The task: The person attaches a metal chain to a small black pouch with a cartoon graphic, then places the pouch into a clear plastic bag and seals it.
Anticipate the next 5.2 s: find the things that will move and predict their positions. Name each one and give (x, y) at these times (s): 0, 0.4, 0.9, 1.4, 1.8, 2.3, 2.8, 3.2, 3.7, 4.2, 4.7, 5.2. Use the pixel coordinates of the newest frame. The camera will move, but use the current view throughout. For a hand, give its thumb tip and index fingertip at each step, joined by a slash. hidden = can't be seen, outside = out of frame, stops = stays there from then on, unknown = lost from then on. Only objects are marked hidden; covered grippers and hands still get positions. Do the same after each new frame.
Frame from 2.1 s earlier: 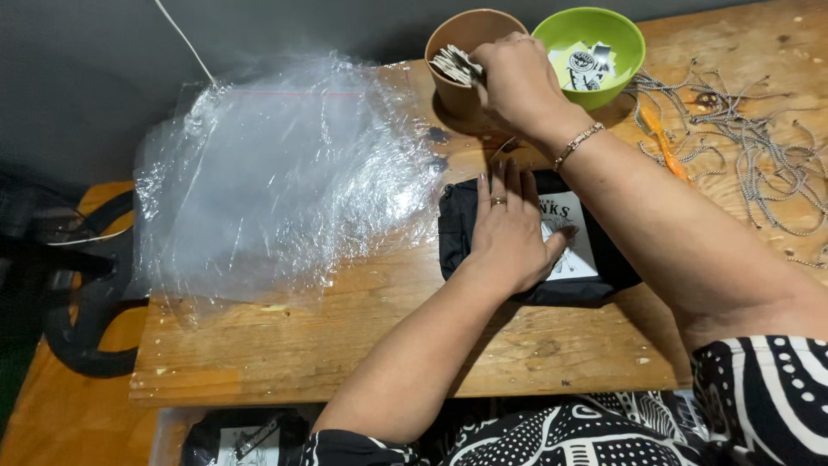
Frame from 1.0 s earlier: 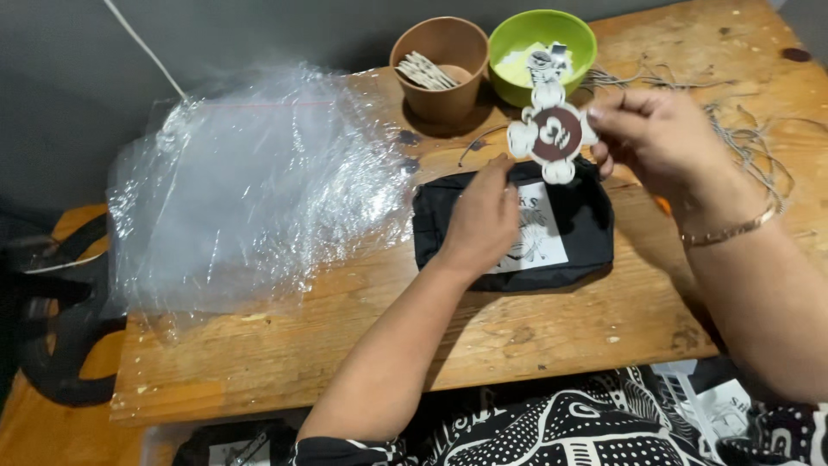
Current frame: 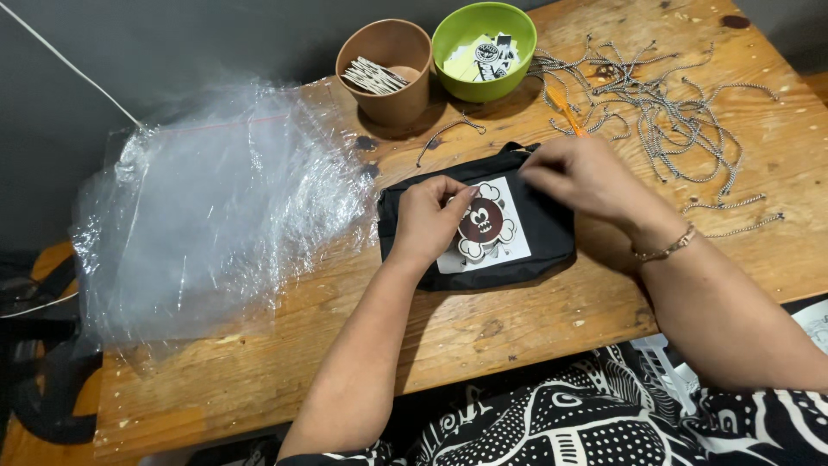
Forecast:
skull and crossbones charm: (481, 221) (486, 219) (489, 220) (487, 220) (487, 218) (491, 213) stops
short metal ball chain: (446, 127) (446, 127) (446, 127) (462, 130) (477, 139) (494, 175) (496, 164) (492, 183) (490, 203) (484, 170) (499, 173) (487, 201)
right hand: (523, 177)/(519, 170) (576, 135)/(577, 125) (519, 131)/(497, 119) (506, 142)/(497, 132) (516, 138)/(523, 136) (517, 188)/(494, 177) (494, 179)/(498, 175) (498, 178)/(493, 169) (498, 204)/(496, 202) (516, 165)/(499, 157) (522, 168)/(521, 169) (509, 201)/(501, 197)

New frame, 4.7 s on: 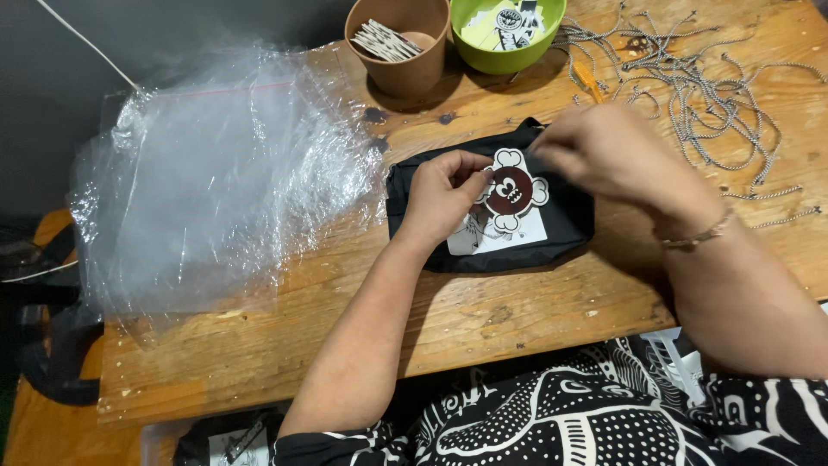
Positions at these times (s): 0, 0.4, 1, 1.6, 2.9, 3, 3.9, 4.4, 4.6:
short metal ball chain: (515, 153) (501, 182) (498, 175) (499, 169) (505, 167) (502, 166) (497, 166) stops
right hand: (543, 149)/(541, 150) (527, 184)/(518, 179) (509, 177)/(509, 172) (512, 169)/(516, 164) (508, 168)/(517, 164) (507, 167)/(517, 166) (504, 164)/(512, 160) (504, 164)/(512, 158) (501, 169)/(509, 166)

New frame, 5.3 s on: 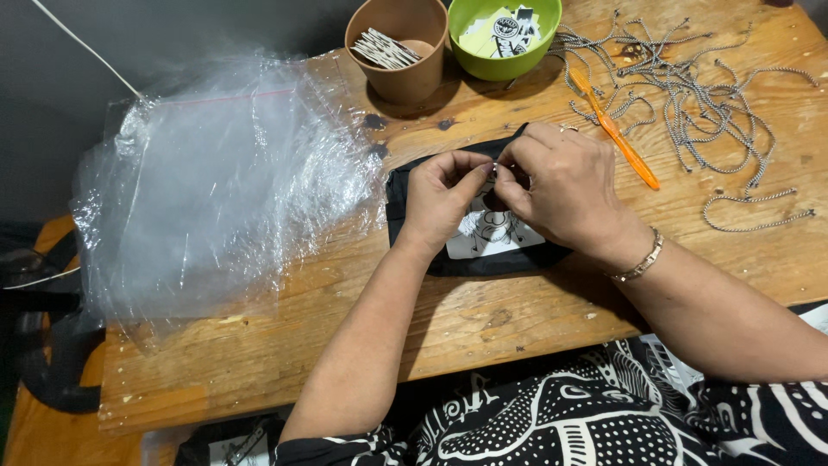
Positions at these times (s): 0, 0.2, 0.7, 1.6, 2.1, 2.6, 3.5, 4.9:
skull and crossbones charm: (494, 199) (493, 200) (494, 199) (496, 199) (496, 204) (503, 212) (509, 211) (484, 199)
left hand: (491, 170)/(491, 159) (489, 167)/(490, 158) (491, 172)/(492, 162) (486, 170)/(491, 157) (477, 160)/(482, 155) (485, 182)/(488, 180) (490, 184)/(499, 184) (479, 165)/(484, 164)
right hand: (499, 166)/(508, 165) (497, 168)/(508, 165) (498, 173)/(506, 168) (500, 169)/(500, 156) (498, 177)/(495, 167) (498, 185)/(495, 176) (502, 186)/(501, 173) (503, 187)/(497, 158)

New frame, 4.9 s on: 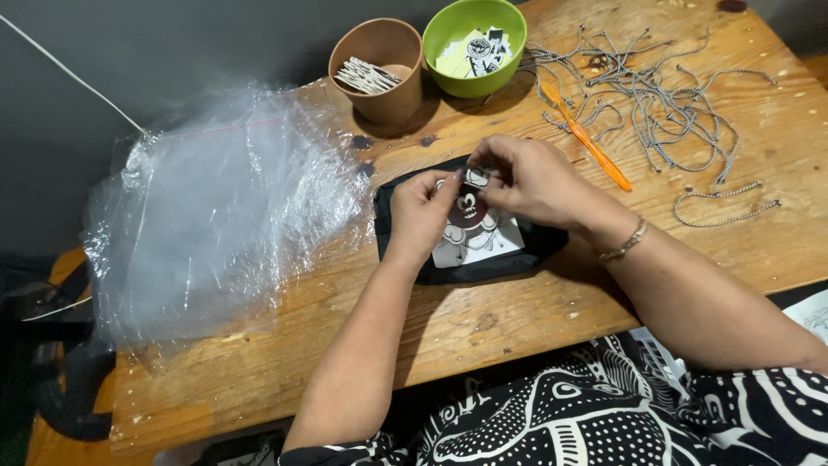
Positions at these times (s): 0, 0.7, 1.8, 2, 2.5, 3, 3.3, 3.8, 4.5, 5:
skull and crossbones charm: (467, 210) (466, 198) (509, 211) (516, 206) (513, 190) (525, 220) (531, 214) (581, 243) (529, 236) (530, 229)
short metal ball chain: (466, 175) (484, 153) (499, 166) (502, 159) (499, 150) (509, 159) (524, 193) (561, 188) (502, 187) (501, 182)
left hand: (460, 178)/(465, 177) (462, 167)/(455, 163) (489, 159)/(492, 162) (493, 158)/(497, 159) (477, 153)/(480, 155) (508, 171)/(506, 169) (498, 198)/(492, 179) (489, 161)/(483, 166) (489, 164)/(477, 154) (494, 163)/(484, 160)
right hand: (483, 198)/(476, 171) (507, 147)/(509, 140) (504, 135)/(500, 150) (503, 156)/(500, 154) (511, 130)/(510, 139) (495, 141)/(496, 147) (517, 186)/(523, 196) (529, 159)/(536, 176) (487, 155)/(489, 167) (498, 151)/(493, 156)

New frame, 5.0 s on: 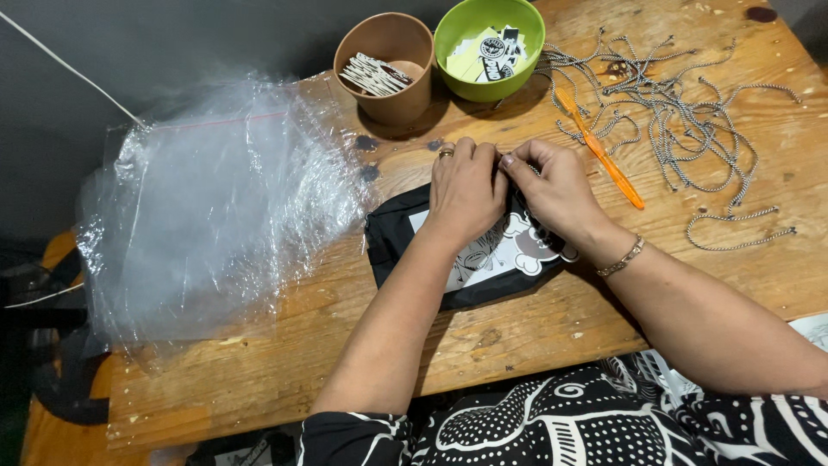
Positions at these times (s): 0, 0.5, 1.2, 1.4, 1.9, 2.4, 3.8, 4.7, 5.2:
short metal ball chain: (510, 192) (510, 188) (508, 179) (502, 167) (521, 167) (522, 183) (507, 154) (503, 156) (502, 159)
left hand: (503, 171)/(492, 167) (497, 169)/(492, 168) (491, 166)/(494, 161) (487, 161)/(493, 155) (493, 164)/(500, 149) (497, 162)/(502, 150) (496, 158)/(498, 147) (497, 159)/(498, 140) (496, 164)/(494, 139)
right hand: (508, 159)/(503, 163) (507, 156)/(505, 167) (504, 159)/(500, 167) (502, 162)/(495, 169) (506, 165)/(498, 156) (517, 162)/(511, 155) (504, 163)/(497, 141) (509, 160)/(510, 157) (507, 167)/(506, 162)

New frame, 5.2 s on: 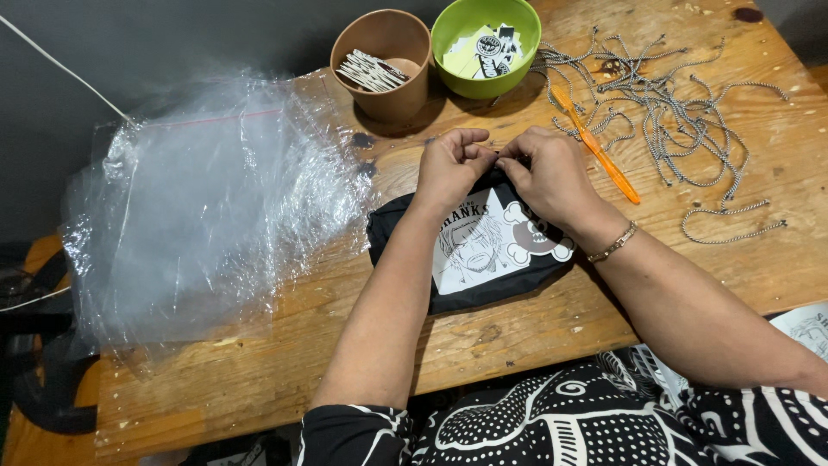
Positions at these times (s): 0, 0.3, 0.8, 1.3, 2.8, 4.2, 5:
left hand: (492, 160)/(489, 136) (490, 162)/(490, 138) (492, 164)/(486, 138) (488, 162)/(480, 134) (495, 163)/(496, 153) stops

